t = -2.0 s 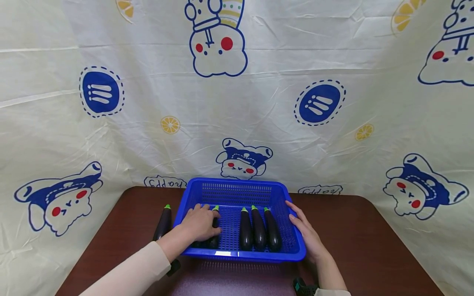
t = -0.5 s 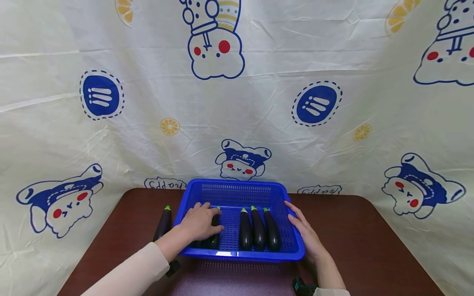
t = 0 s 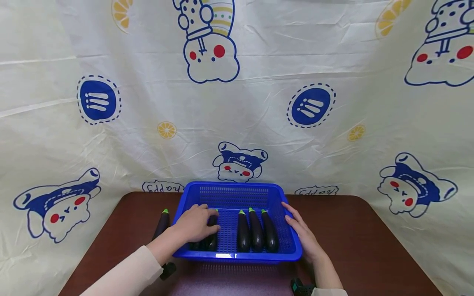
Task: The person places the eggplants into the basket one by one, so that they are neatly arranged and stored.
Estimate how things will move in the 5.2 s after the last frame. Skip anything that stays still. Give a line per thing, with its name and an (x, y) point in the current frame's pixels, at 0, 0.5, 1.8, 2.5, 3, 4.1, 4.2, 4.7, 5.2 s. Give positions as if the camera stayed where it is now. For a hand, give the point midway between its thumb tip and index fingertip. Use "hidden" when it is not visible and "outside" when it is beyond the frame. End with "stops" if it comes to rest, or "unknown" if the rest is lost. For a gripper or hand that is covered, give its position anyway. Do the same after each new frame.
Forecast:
dark purple eggplant with green stem: (161, 229) (161, 229) (161, 229) (162, 233) (162, 233) (160, 228) (161, 227) (161, 220) (165, 213)
left hand: (228, 220) (220, 212) (183, 204) (181, 220) (182, 224) (180, 221) (180, 220) (181, 214) (186, 207)

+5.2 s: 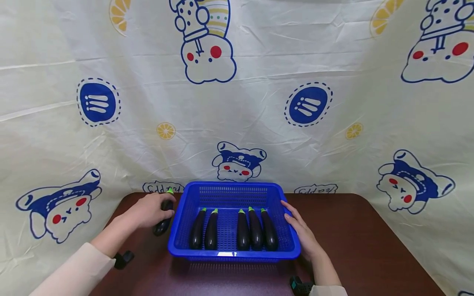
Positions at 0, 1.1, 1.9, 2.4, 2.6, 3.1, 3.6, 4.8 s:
dark purple eggplant with green stem: (164, 213) (183, 207) (201, 210) (210, 216) (212, 219) (219, 222) (225, 225) (226, 231)
left hand: (185, 207) (205, 200) (220, 205) (227, 212) (229, 215) (235, 218) (241, 221) (242, 226)

